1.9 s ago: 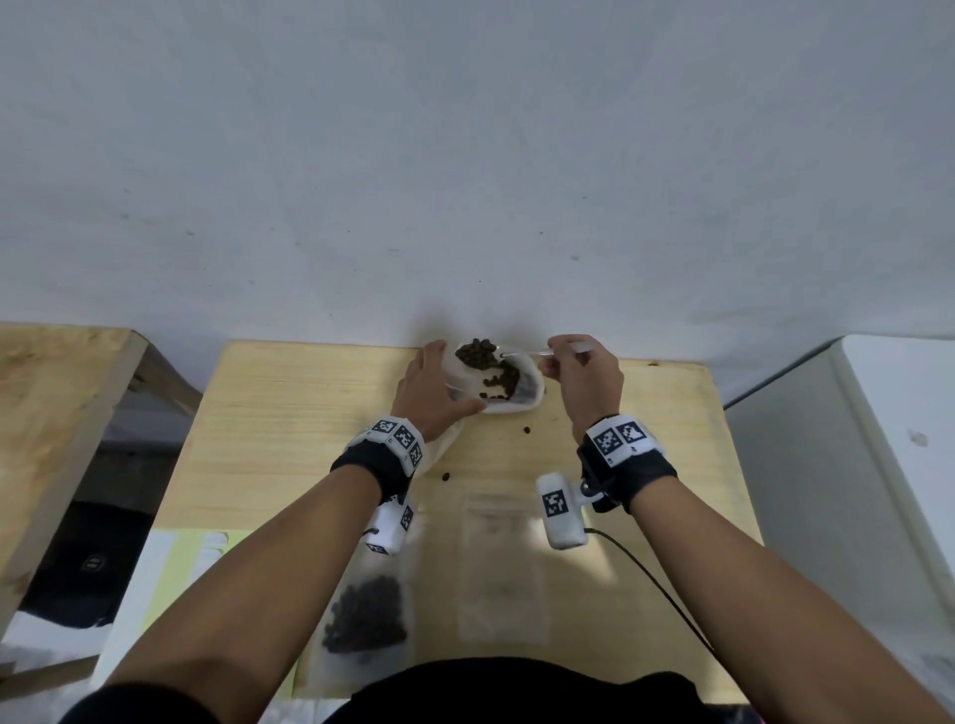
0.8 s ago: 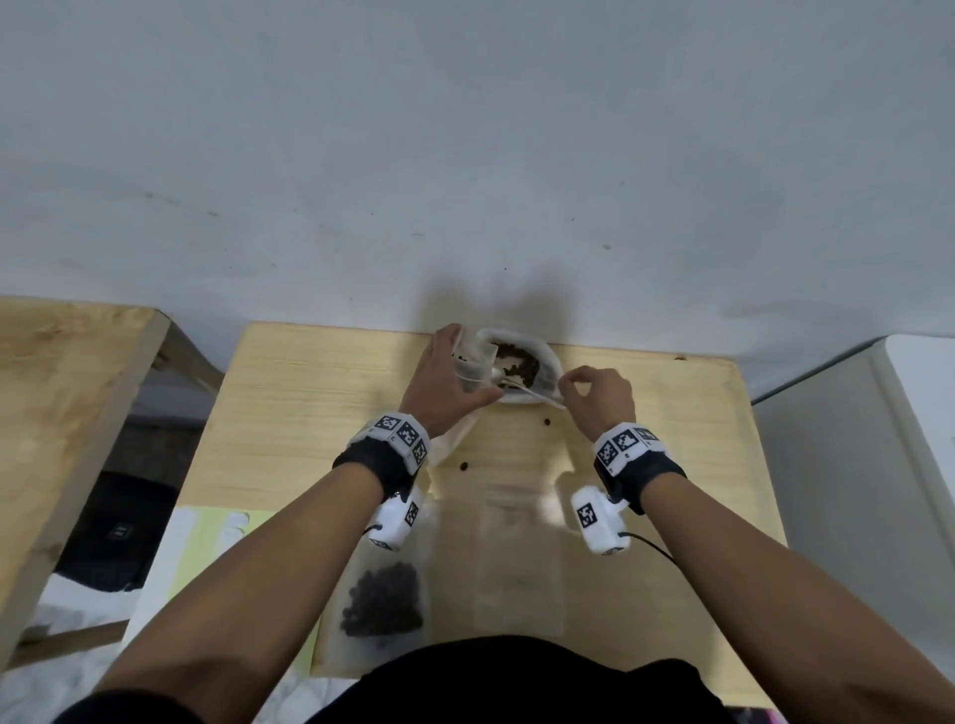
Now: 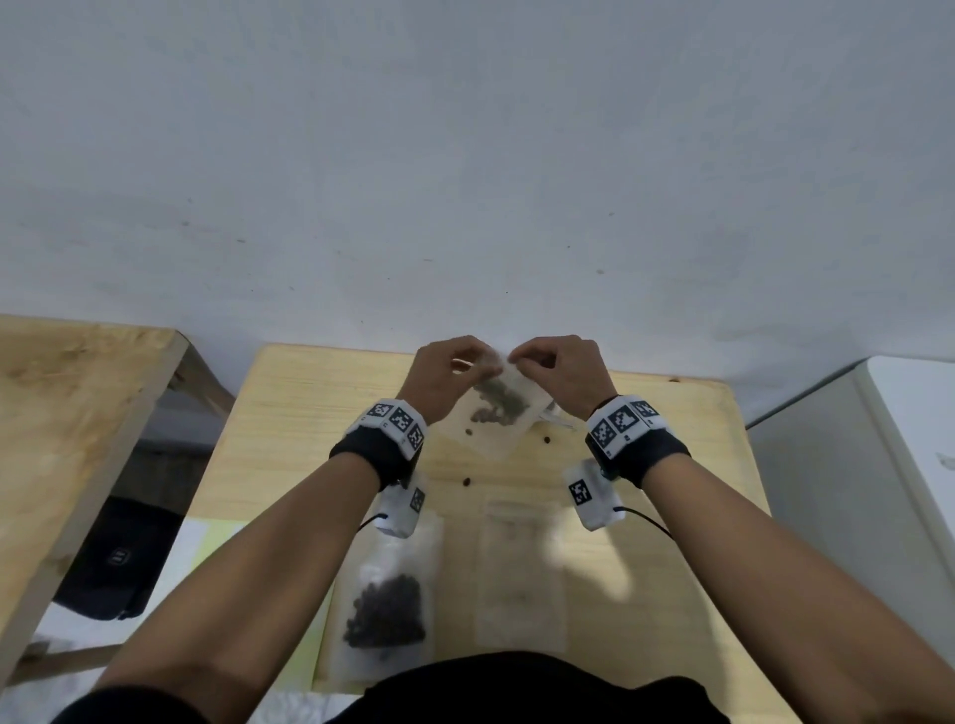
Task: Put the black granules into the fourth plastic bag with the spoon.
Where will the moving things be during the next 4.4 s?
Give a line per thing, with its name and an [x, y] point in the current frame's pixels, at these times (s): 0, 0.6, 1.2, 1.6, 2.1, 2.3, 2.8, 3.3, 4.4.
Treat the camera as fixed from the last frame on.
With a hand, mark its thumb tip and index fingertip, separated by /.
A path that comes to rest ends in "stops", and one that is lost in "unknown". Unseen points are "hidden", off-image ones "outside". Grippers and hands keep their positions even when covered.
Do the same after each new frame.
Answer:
clear zip bag with black granules: [497, 406] [502, 390] [500, 395] [506, 411] [505, 473] [486, 510] [394, 575] [396, 572] [391, 595]
clear zip bag: [521, 576] [521, 576] [521, 576] [521, 576] [521, 576] [521, 576] [521, 576] [510, 566] [597, 461]
left hand: [498, 367]/[495, 362] [479, 342]/[480, 344] [501, 358]/[500, 360] [508, 371]/[505, 373] [474, 429]/[470, 428] [457, 466]/[463, 473] [363, 530]/[365, 544] [368, 519]/[371, 522] [571, 438]/[566, 439]
right hand: [521, 359]/[510, 361] [537, 353]/[537, 355] [524, 355]/[528, 364] [532, 365]/[535, 377] [556, 425]/[553, 438] [540, 464]/[536, 474] [520, 554]/[568, 537] [518, 559]/[554, 537] [626, 418]/[633, 400]

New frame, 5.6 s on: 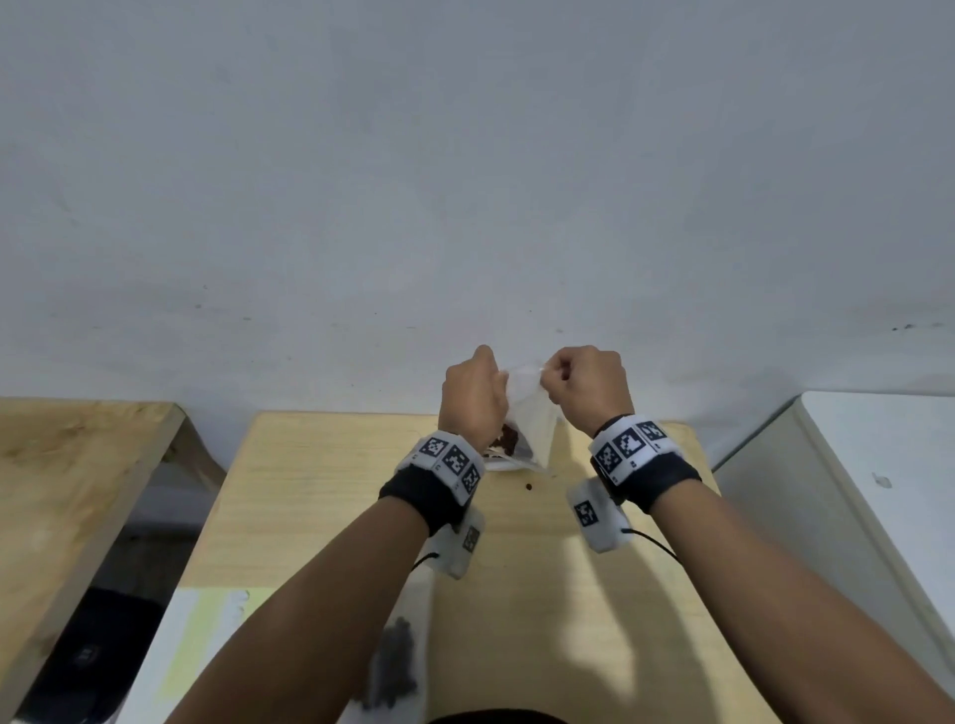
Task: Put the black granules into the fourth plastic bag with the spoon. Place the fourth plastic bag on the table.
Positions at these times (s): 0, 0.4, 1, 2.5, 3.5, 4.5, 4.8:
clear zip bag: [530, 415] [535, 417] [506, 421] [469, 447] [480, 452] [493, 460] [494, 461]
metal spoon: [526, 466] [526, 466] [526, 466] [521, 458] [536, 421] [552, 419] [540, 438]
white plastic container: [507, 446] [507, 446] [507, 446] [507, 446] [508, 428] [515, 419] [513, 421]
left hand: [501, 368]/[496, 380] [512, 376]/[515, 378] [474, 391]/[479, 401] [481, 466]/[472, 420] [493, 471]/[483, 425] [504, 485]/[495, 435] [504, 482]/[497, 436]
right hand: [549, 373]/[544, 387] [527, 382]/[528, 395] [523, 382]/[516, 389] [539, 454]/[540, 455] [561, 408]/[551, 410] [571, 424]/[560, 420] [563, 438]/[551, 437]

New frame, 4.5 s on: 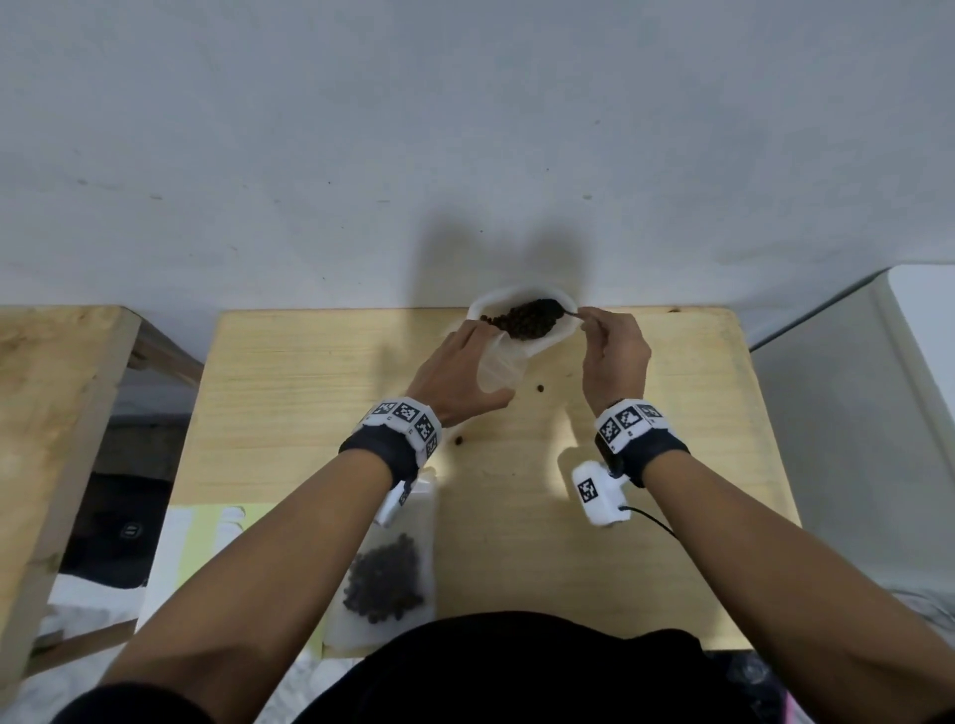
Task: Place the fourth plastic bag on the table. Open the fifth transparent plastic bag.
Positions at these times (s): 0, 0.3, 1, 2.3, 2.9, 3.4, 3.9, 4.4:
clear zip bag: [498, 367] [500, 368] [479, 358] [480, 362] [478, 360] [481, 361] [467, 354] [463, 352]
metal spoon: [570, 313] [555, 336] [550, 332] [552, 329] [528, 326] [513, 332] [540, 328] [532, 314]
white plastic container: [525, 319] [523, 323] [505, 323] [505, 328] [496, 325] [497, 320] [487, 325] [485, 327]
left hand: [511, 393]/[500, 334] [512, 390]/[502, 336] [499, 379]/[475, 319] [499, 383]/[474, 326] [494, 377]/[475, 326] [496, 384]/[483, 330] [491, 370]/[462, 315] [491, 358]/[453, 309]
right hand: [594, 319]/[580, 313] [583, 334]/[568, 332] [591, 337]/[578, 334] [588, 312]/[575, 319] [565, 312]/[551, 318] [536, 332]/[528, 329] [582, 330]/[568, 326] [578, 294]/[561, 301]

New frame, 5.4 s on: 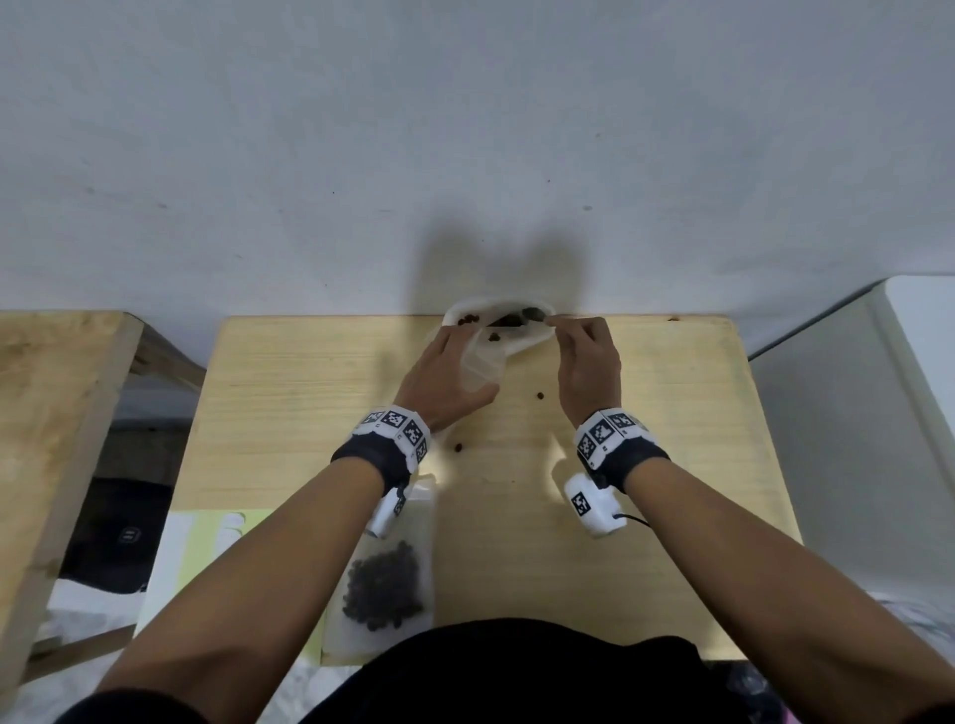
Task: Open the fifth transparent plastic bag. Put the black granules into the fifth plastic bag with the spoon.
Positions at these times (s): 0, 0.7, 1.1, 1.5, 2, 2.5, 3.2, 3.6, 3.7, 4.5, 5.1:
clear zip bag: [479, 363] [479, 360] [484, 371] [486, 387] [497, 385] [487, 368] [480, 360] [478, 378] [477, 377] [477, 363] [484, 379]
metal spoon: [546, 319] [548, 320] [543, 339] [556, 328] [562, 349] [541, 347] [565, 341] [538, 364] [538, 362] [543, 320] [548, 340]
white plastic container: [501, 324] [503, 325] [513, 340] [517, 340] [523, 343] [510, 333] [501, 337] [501, 347] [501, 345] [504, 328] [512, 341]
left hand: [497, 386]/[477, 327] [494, 379]/[478, 332] [504, 389]/[486, 335] [502, 410]/[486, 350] [512, 409]/[496, 355] [496, 393]/[484, 343] [501, 379]/[473, 325] [496, 397]/[472, 338] [496, 398]/[470, 340] [489, 384]/[475, 339] [498, 407]/[481, 350]
right hand: [563, 330]/[552, 321] [578, 314]/[563, 316] [558, 341]/[548, 335] [578, 335]/[566, 327] [601, 350]/[582, 348] [571, 354]/[565, 350] [612, 345]/[591, 339] [584, 357]/[568, 360] [585, 359]/[570, 360] [568, 335]/[554, 325] [588, 333]/[571, 332]

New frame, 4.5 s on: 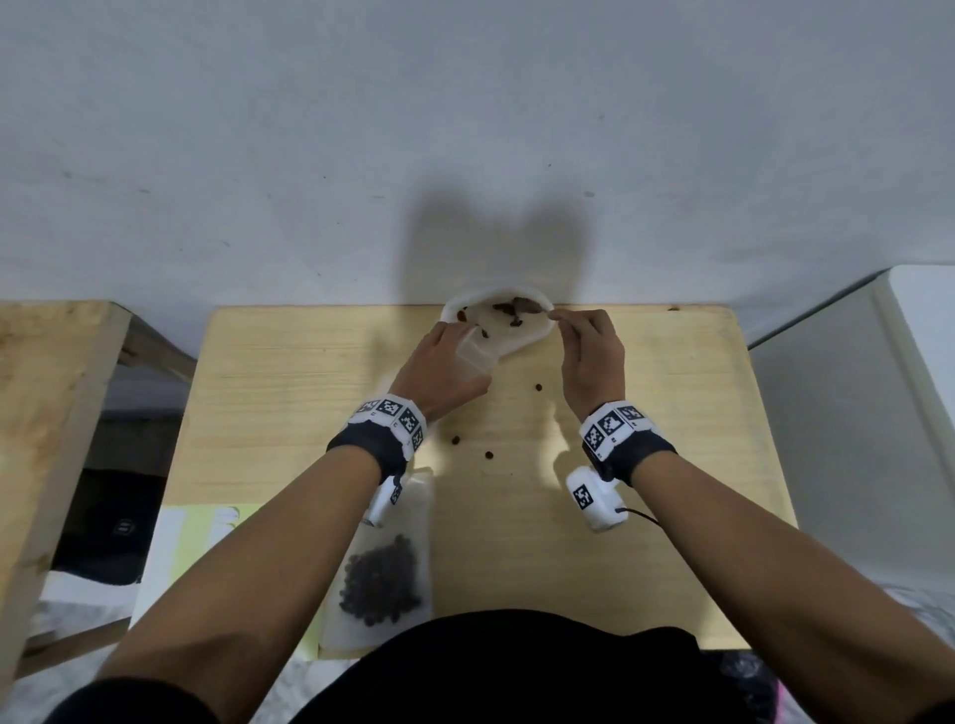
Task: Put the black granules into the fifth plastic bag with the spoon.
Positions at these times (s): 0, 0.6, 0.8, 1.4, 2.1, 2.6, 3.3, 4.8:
clear zip bag: [475, 354] [482, 370] [484, 374] [489, 382] [469, 359] [466, 353] stops
metal spoon: [542, 311] [546, 331] [542, 345] [524, 348] [517, 327] [544, 343] [532, 323] [531, 326]
left hand: [487, 376]/[472, 329] [496, 399]/[478, 341] [497, 399]/[480, 343] [501, 410]/[490, 353] [481, 383]/[466, 329] [486, 376]/[459, 320] stops
right hand: [567, 325]/[553, 315] [587, 323]/[570, 322] [574, 334]/[559, 336] [552, 351]/[540, 347] [546, 333]/[534, 326] [586, 358]/[570, 343] [573, 315]/[559, 316] [577, 322]/[559, 324]

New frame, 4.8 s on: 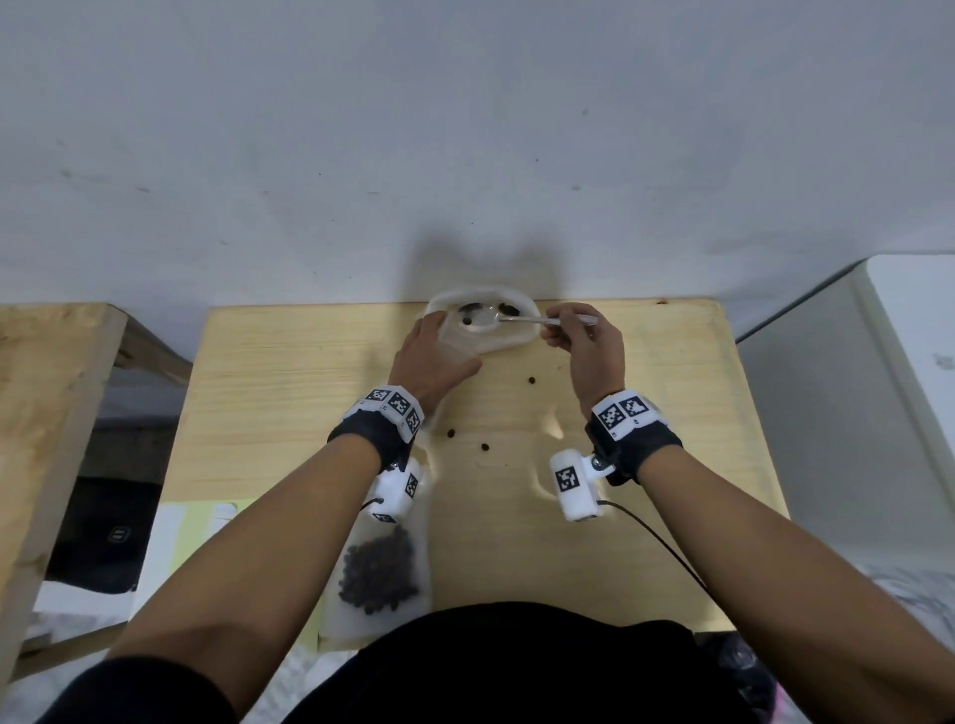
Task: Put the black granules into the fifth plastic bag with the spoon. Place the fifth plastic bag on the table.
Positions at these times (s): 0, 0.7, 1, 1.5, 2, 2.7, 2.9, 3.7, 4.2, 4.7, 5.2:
clear zip bag: [457, 345] [471, 356] [470, 359] [482, 368] [473, 350] [464, 359] [475, 358] [466, 343] [465, 350] [475, 356] [472, 367]
metal spoon: [522, 318] [537, 302] [539, 310] [551, 317] [520, 343] [550, 333] [543, 337] [552, 324] [541, 299] [521, 330] [540, 311]
white plastic container: [485, 318] [496, 312] [499, 322] [506, 325] [491, 325] [490, 321] [502, 325] [480, 318] [482, 323] [490, 330] [497, 322]
left hand: [480, 363]/[447, 315] [486, 377]/[466, 326] [488, 378]/[469, 327] [493, 392]/[475, 338] [482, 369]/[469, 325] [478, 377]/[457, 332] [486, 383]/[469, 335] [477, 370]/[454, 324] [484, 372]/[456, 326] [485, 383]/[465, 335] [484, 392]/[468, 342]
right hand: [567, 313]/[549, 315] [556, 320]/[544, 309] [557, 318]/[548, 309] [577, 324]/[564, 316] [556, 344]/[539, 342] [588, 346]/[578, 336] [583, 347]/[568, 337] [597, 328]/[578, 322] [586, 295]/[570, 296] [545, 320]/[532, 323] [561, 323]/[550, 312]

